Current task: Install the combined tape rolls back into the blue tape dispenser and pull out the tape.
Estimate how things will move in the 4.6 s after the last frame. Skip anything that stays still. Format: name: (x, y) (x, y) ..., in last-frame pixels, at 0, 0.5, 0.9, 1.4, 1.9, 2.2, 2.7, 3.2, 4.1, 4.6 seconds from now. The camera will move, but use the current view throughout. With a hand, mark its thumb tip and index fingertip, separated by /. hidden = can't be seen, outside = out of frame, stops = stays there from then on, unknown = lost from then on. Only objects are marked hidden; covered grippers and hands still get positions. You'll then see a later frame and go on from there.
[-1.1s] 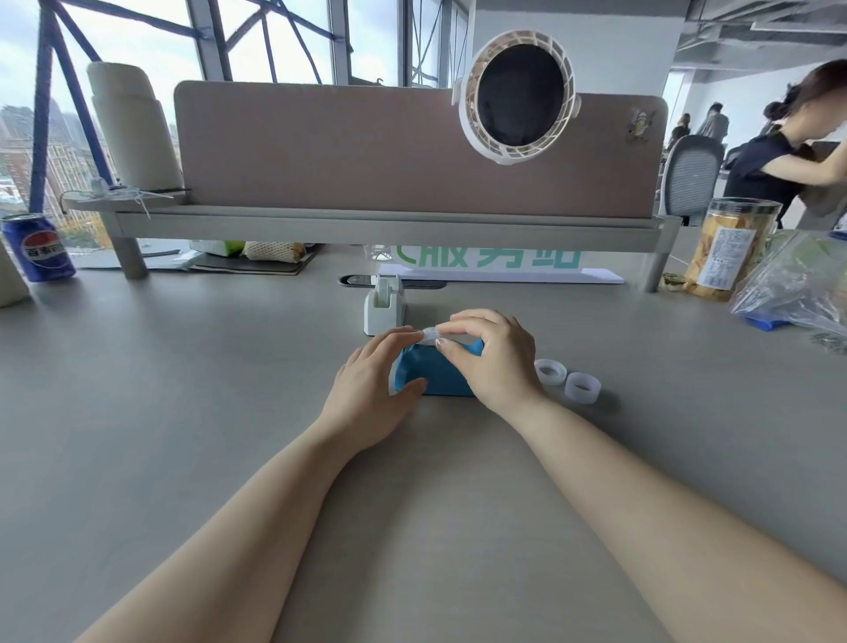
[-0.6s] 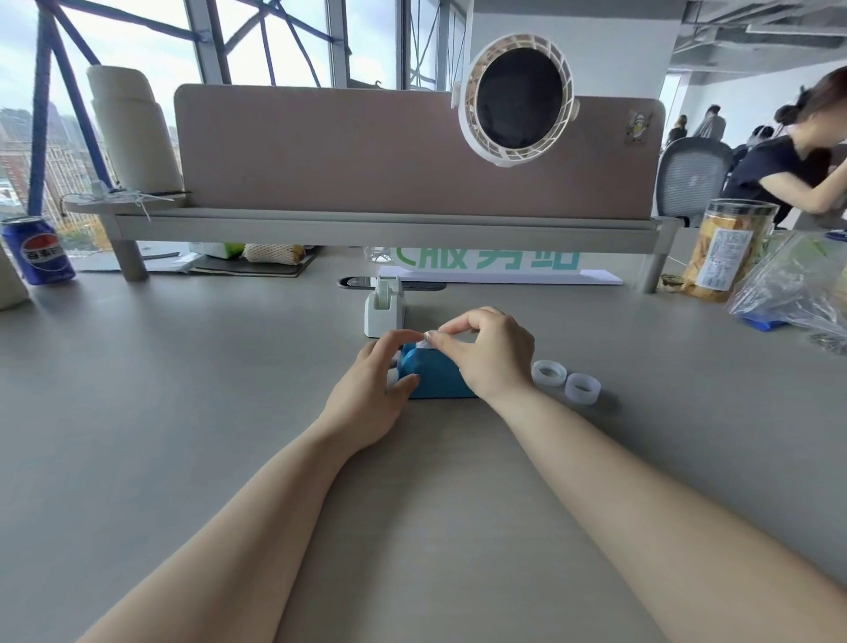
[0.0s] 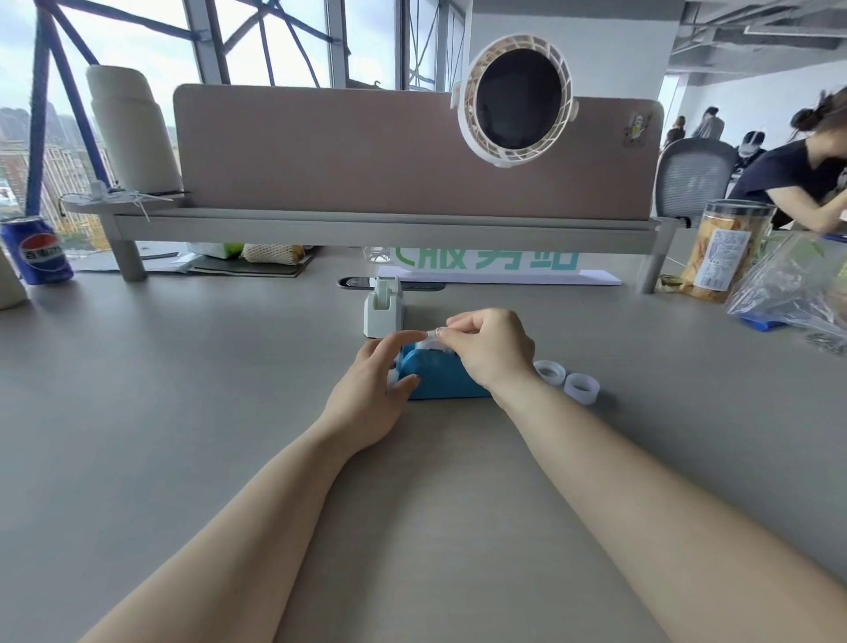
blue tape dispenser: (441, 374) (441, 374) (441, 374) (441, 374) (441, 374) (441, 374) (445, 371) (437, 385) (424, 317) (422, 315)
clear tape roll on white core: (430, 343) (436, 344) (437, 344) (436, 344) (436, 344) (436, 344) (436, 345) (436, 361) (424, 301) (423, 298)
left hand: (415, 375)/(423, 334) (416, 374)/(426, 327) (412, 376)/(428, 330) (413, 376)/(427, 329) (412, 375)/(429, 326) (409, 379)/(417, 322) (408, 386)/(406, 327) (409, 388)/(415, 372) (357, 327)/(357, 294) (365, 334)/(368, 291)
right hand: (437, 323)/(439, 337) (494, 322)/(497, 348) (520, 331)/(536, 338) (517, 353)/(521, 367) (507, 361)/(515, 378) (518, 345)/(511, 331) (490, 372)/(484, 382) (465, 368)/(467, 375) (415, 329)/(431, 301) (414, 325)/(431, 296)

